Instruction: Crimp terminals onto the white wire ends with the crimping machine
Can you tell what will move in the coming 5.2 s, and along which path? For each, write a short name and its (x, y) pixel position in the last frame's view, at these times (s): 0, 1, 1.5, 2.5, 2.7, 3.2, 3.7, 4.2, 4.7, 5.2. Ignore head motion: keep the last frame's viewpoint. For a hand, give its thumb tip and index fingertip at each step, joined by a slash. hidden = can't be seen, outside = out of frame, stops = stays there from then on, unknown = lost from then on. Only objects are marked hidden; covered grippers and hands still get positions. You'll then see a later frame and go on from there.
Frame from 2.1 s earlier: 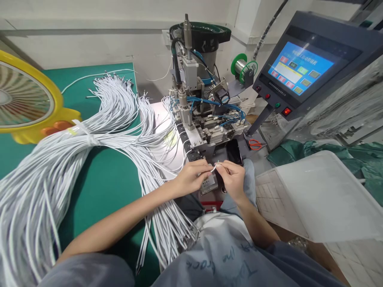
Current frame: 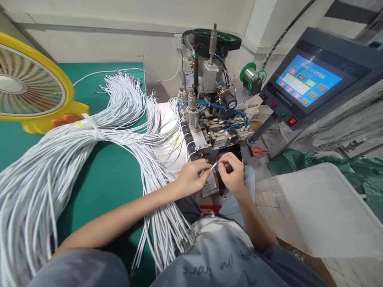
white cable: (213, 166) (206, 161) (205, 161) (200, 162) (198, 161) (190, 157) (189, 156) (189, 156) (189, 156) hidden
white cable: hidden hidden hidden hidden hidden (181, 214) (216, 175) (212, 167) stops
left hand: (210, 170)/(214, 172) (199, 166)/(204, 166) (197, 165)/(206, 162) (193, 166)/(194, 170) (190, 166)/(191, 171) (188, 161)/(190, 162) (216, 176)/(216, 173) (210, 168)/(215, 171) (208, 168)/(213, 171) (205, 166)/(209, 167)
right hand: (221, 164)/(218, 167) (211, 161)/(211, 163) (208, 160)/(208, 162) (207, 158)/(210, 164) (213, 157)/(215, 162) (182, 213)/(180, 220) (211, 180)/(211, 182) (215, 165)/(214, 168) (215, 165)/(213, 171) (215, 164)/(218, 174)

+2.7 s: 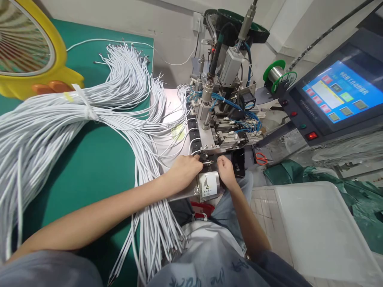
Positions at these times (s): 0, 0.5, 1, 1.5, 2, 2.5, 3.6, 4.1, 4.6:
white cable: (203, 163) (194, 156) (194, 156) (194, 156) (194, 156) hidden hidden hidden hidden
white cable: hidden (172, 221) (220, 188) (226, 178) (225, 177) (225, 175) (212, 163) stops
left hand: (192, 166)/(192, 172) (190, 160)/(192, 161) (222, 184)/(221, 180) (217, 174)/(220, 178) (214, 173)/(218, 177) (211, 170)/(215, 172) (199, 167)/(208, 163) (199, 167)/(207, 164) (196, 167)/(198, 168)
right hand: (217, 159)/(218, 165) (176, 218)/(172, 225) (214, 187)/(213, 189) (223, 172)/(221, 174) (222, 171)/(218, 177) (222, 171)/(224, 182) (212, 162)/(212, 164) stops

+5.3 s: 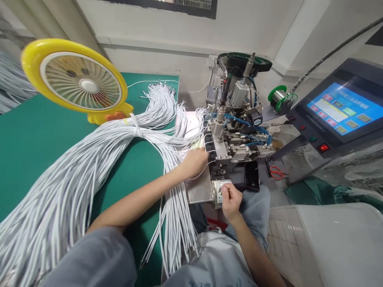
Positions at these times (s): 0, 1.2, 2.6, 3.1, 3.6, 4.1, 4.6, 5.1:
small bunch of white cables: (199, 120) hidden (182, 115) (168, 103) (164, 84) (156, 39) (195, 146) (235, 172)
right hand: (226, 189)/(222, 193) (220, 192)/(217, 196) (217, 190)/(214, 195) (217, 190)/(213, 193) (217, 192)/(214, 196) (216, 192)/(213, 195) (216, 191)/(213, 194) (276, 189)/(263, 180)

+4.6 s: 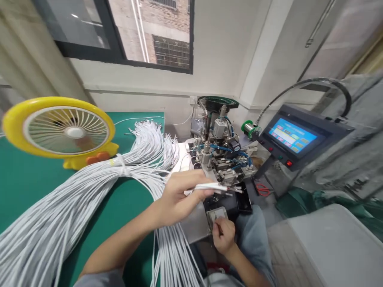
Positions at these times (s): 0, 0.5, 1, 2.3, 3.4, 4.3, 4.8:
small bunch of white cables: (200, 187) (231, 201) (235, 193) (233, 192) (230, 191) (231, 187) (234, 189)
left hand: (213, 189)/(217, 190) (227, 204)/(235, 206) (231, 194)/(228, 203) (231, 190)/(220, 204) (234, 192)/(228, 203) (233, 187)/(225, 198) (235, 190)/(228, 197)
right hand: (215, 223)/(213, 227) (262, 209)/(252, 203) (252, 192)/(246, 203) (244, 193)/(239, 200) (242, 192)/(240, 203) (243, 192)/(239, 198) (244, 191)/(241, 196)

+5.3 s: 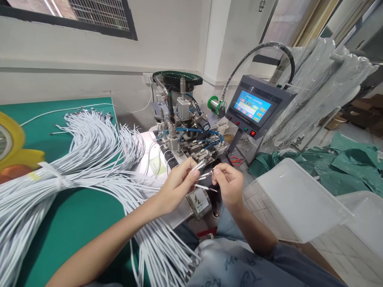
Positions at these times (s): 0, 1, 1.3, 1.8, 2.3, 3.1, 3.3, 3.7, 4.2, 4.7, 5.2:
small bunch of white cables: (198, 169) (193, 169) (192, 168) (192, 168) (160, 160) (133, 153) (134, 141) stops
white cable: hidden hidden hidden hidden hidden (178, 240) (181, 232) (218, 198) (213, 192) (211, 192) (207, 188)
right hand: (214, 169)/(212, 175) (214, 176)/(211, 187) (212, 182)/(211, 195) (212, 179)/(213, 194) (189, 210)/(188, 219) (182, 241)/(180, 249) (185, 236)/(182, 245) (220, 200)/(220, 200) (215, 190)/(214, 194) (214, 190)/(214, 198) (212, 188)/(217, 199)

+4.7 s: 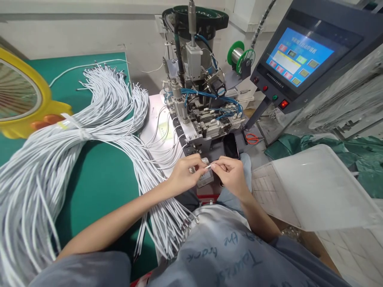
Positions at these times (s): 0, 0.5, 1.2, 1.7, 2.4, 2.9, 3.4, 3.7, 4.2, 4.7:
white cable: (208, 166) (205, 161) (206, 161) (206, 159) (200, 153) (198, 152) (198, 152) (198, 152) (198, 153) (194, 154)
left hand: (209, 168)/(206, 173) (202, 166)/(204, 170) (206, 165)/(206, 169) (204, 163)/(206, 167) (195, 157)/(196, 160) (194, 156)/(198, 156) (190, 158)/(197, 156) (190, 158)/(198, 155) (190, 158)/(198, 156) (182, 160)/(185, 164)
right hand: (212, 165)/(211, 172) (210, 162)/(214, 174) (210, 158)/(208, 154) (211, 155)/(211, 158) (202, 152)/(203, 154) (201, 151)/(201, 153) (200, 152)/(201, 153) (201, 151)/(200, 152) (200, 149)/(200, 151) (202, 148)/(200, 152)

